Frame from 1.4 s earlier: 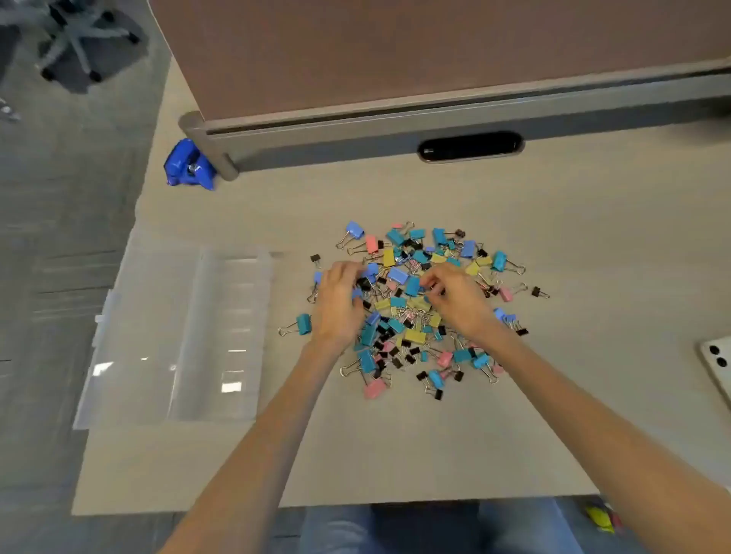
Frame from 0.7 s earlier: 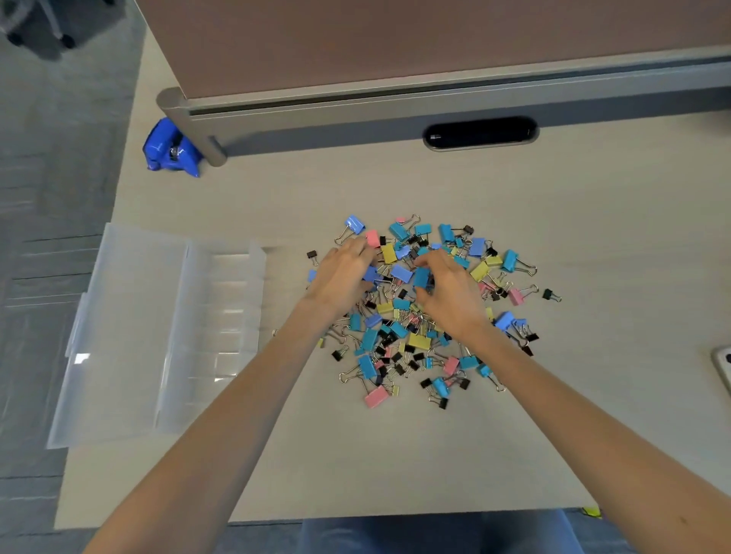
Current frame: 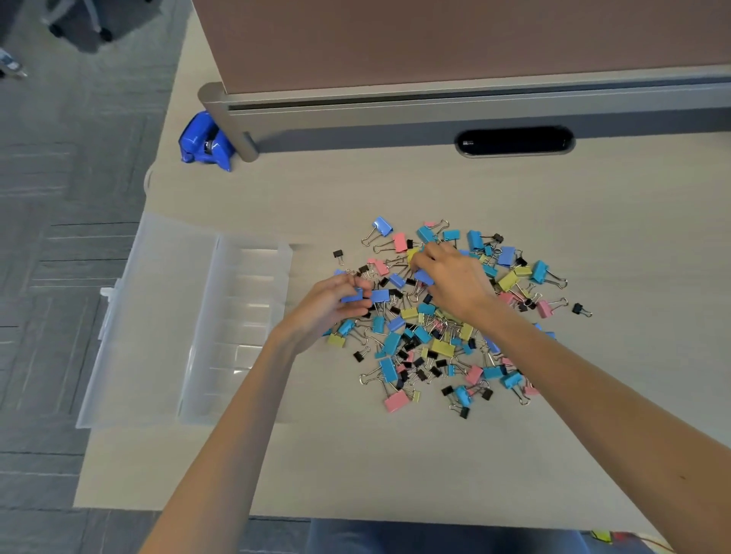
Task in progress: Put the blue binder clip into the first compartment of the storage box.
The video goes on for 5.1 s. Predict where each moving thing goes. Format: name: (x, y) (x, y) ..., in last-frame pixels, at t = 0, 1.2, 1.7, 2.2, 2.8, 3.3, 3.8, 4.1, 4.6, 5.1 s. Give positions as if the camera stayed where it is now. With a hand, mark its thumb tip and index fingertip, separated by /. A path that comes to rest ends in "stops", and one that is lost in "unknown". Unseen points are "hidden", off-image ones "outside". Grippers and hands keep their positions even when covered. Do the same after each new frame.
blue binder clip: (383, 226) (383, 226) (383, 226) (383, 226) (381, 225) (383, 220) (418, 218) (453, 233) hidden hidden
bunch of blue binder clips: (353, 295) (371, 279) (316, 298) (321, 293) (337, 261) (340, 263) (368, 247) (391, 235) (388, 235) (344, 243)
left hand: (360, 290)/(373, 290) (384, 276)/(376, 269) (320, 280)/(329, 286) (335, 288)/(327, 284) (344, 256)/(328, 260) (345, 247)/(359, 255) (384, 221)/(384, 245) (407, 232)/(400, 224) (401, 229)/(393, 227) (369, 234)/(369, 235)
right hand: (439, 280)/(417, 263) (441, 284)/(430, 276) (382, 282)/(376, 274) (377, 257)/(382, 280) (414, 231)/(388, 202) (409, 236)/(375, 213) (422, 230)/(416, 212) (445, 237)/(446, 244) (429, 255)/(436, 245) (446, 266)/(422, 233)

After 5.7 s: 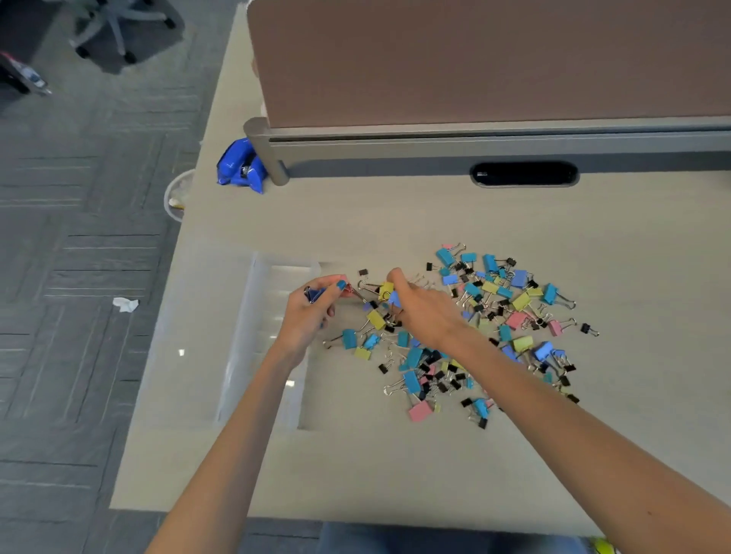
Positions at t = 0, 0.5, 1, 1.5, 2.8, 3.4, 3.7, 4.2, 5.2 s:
blue binder clip: (395, 299) (316, 327) (293, 278) (308, 267) (307, 263) (295, 262) (297, 266) (297, 266) hidden
bunch of blue binder clips: (314, 295) (225, 336) (217, 287) (254, 271) (258, 263) (269, 260) (276, 267) stops
left hand: (340, 282)/(344, 279) (253, 324)/(260, 318) (239, 275)/(244, 270) (269, 265)/(269, 253) (252, 257)/(252, 251) (265, 262)/(271, 254) (269, 258)/(286, 254) (257, 249)/(257, 255) (284, 273)/(298, 267)
right hand: (404, 304)/(395, 285) (316, 329)/(323, 316) (308, 282)/(305, 260) (313, 267)/(317, 259) (305, 272)/(309, 254) (302, 279)/(302, 252) (336, 268)/(322, 253) (307, 241)/(310, 236) (358, 315)/(344, 310)

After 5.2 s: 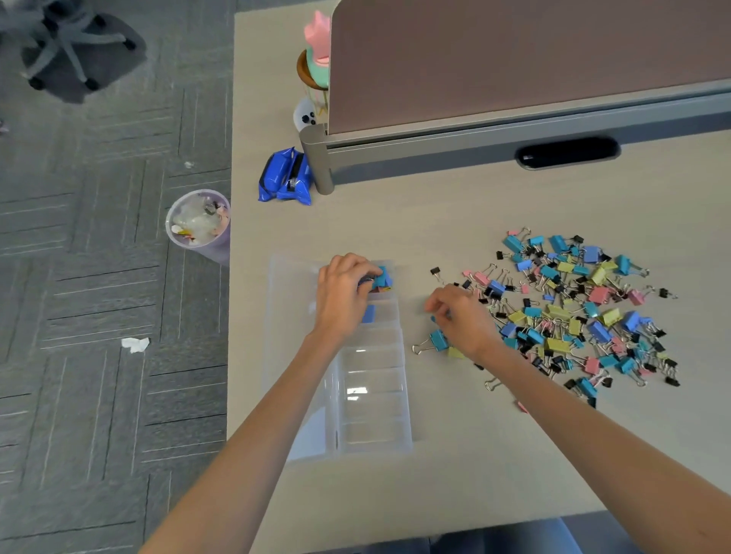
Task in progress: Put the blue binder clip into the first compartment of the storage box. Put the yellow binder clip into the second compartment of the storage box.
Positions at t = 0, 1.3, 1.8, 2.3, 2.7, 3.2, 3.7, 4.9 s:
bunch of mostly yellow binder clips: hidden hidden hidden hidden (484, 342) (462, 323) hidden (480, 378)
bunch of teal and pink binder clips: hidden hidden hidden hidden (514, 347) (512, 343) (554, 350) (528, 392)
left hand: (364, 284)/(379, 275) (478, 355)/(482, 329) (533, 376)/(516, 348) (523, 372)/(516, 346) (493, 349)/(495, 332) (461, 305)/(468, 320) (469, 312)/(450, 306) (498, 362)/(502, 371)
right hand: (445, 316)/(430, 313) (537, 339)/(523, 336) (562, 341)/(571, 349) (548, 349)/(549, 340) (509, 354)/(519, 327) (507, 348)/(516, 325) (541, 339)/(531, 336) (517, 396)/(540, 383)

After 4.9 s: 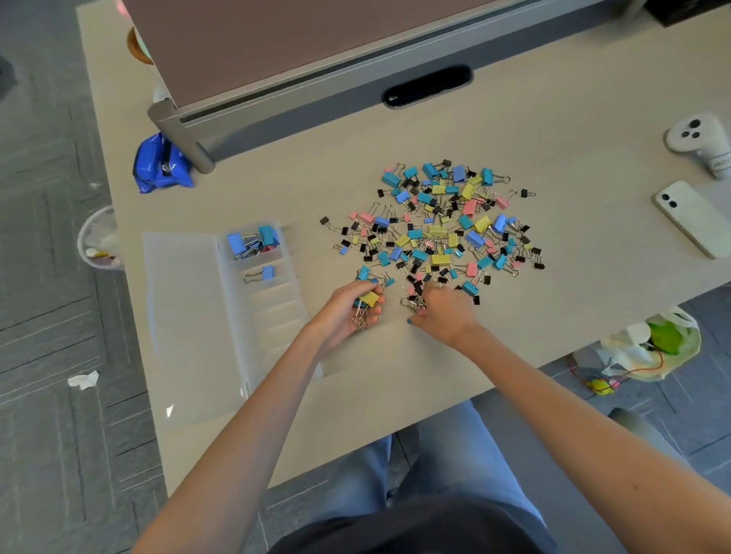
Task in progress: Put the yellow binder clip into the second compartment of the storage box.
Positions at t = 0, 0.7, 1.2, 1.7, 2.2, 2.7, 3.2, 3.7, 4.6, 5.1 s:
bunch of mostly yellow binder clips: (367, 302) (412, 279) (449, 258) (440, 252) (432, 246) (442, 246) (456, 239) (470, 231) (420, 236) (405, 236)
bunch of teal and pink binder clips: (420, 306) (478, 263) (507, 239) (496, 217) (505, 211) (515, 206) (531, 208) (523, 206) (486, 208) (464, 208)
left hand: (378, 283)/(385, 290) (424, 259)/(422, 258) (457, 252)/(428, 236) (451, 250)/(424, 232) (445, 241)/(430, 242) (448, 228)/(455, 235) (486, 236)/(459, 222) (485, 229)/(461, 226) (428, 216)/(431, 225) (411, 213)/(414, 229)
right hand: (410, 311)/(429, 295) (458, 251)/(459, 257) (480, 222)/(484, 232) (497, 223)/(483, 207) (475, 218)/(488, 203) (489, 199)/(499, 209) (508, 205)/(522, 213) (501, 206)/(516, 211) (461, 204)/(475, 214) (441, 204)/(451, 212)

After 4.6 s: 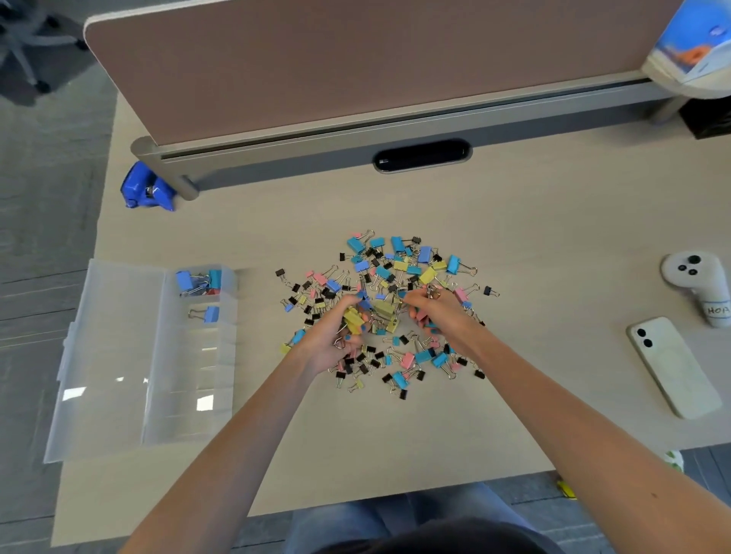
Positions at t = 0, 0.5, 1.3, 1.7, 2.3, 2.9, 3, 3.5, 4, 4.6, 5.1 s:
bunch of mostly yellow binder clips: (353, 320) (335, 318) (294, 336) (222, 335) (187, 312) (156, 311) (146, 313) (141, 321) (169, 301) (181, 308) (172, 316)
bunch of teal and pink binder clips: (425, 308) (403, 303) (359, 308) (295, 305) (244, 302) (229, 296) (226, 296) (211, 306) (209, 310) (219, 312) (219, 312)
left hand: (366, 301)/(368, 311) (347, 297)/(345, 313) (304, 309)/(304, 317) (226, 306)/(232, 310) (176, 316)/(174, 304) (145, 288)/(147, 307) (141, 282)/(146, 304) (137, 298)/(154, 298) (162, 309)/(169, 302) (166, 291)/(156, 289) (135, 281)/(148, 303)
right hand: (402, 297)/(410, 313) (381, 292)/(386, 304) (337, 298)/(344, 312) (266, 294)/(266, 297) (215, 298)/(216, 291) (205, 308)/(207, 295) (208, 304)/(205, 297) (207, 311)/(202, 292) (217, 301)/(204, 293) (215, 302)/(203, 299) (168, 320)/(166, 304)

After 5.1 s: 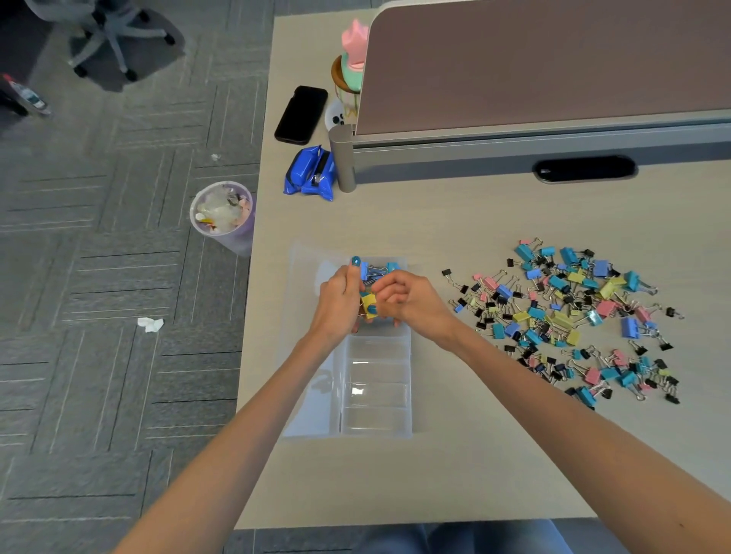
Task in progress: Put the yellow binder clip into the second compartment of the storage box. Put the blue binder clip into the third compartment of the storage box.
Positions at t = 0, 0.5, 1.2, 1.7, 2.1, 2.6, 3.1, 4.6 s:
teal-blue binder clip: hidden (341, 274) (354, 278) (363, 304) (365, 309) (367, 319) (370, 327) (370, 327)
left hand: (352, 265)/(360, 289) (341, 274)/(339, 262) (350, 287)/(357, 275) (354, 308)/(371, 295) (367, 315)/(371, 302) (388, 324)/(394, 314) (495, 314)/(504, 309) (533, 250)/(523, 235)
right hand: (377, 308)/(374, 292) (403, 288)/(399, 282) (399, 300)/(391, 291) (413, 300)/(406, 295) (414, 305)/(408, 300) (427, 316)/(421, 311) (535, 316)/(527, 310) (627, 279)/(628, 266)

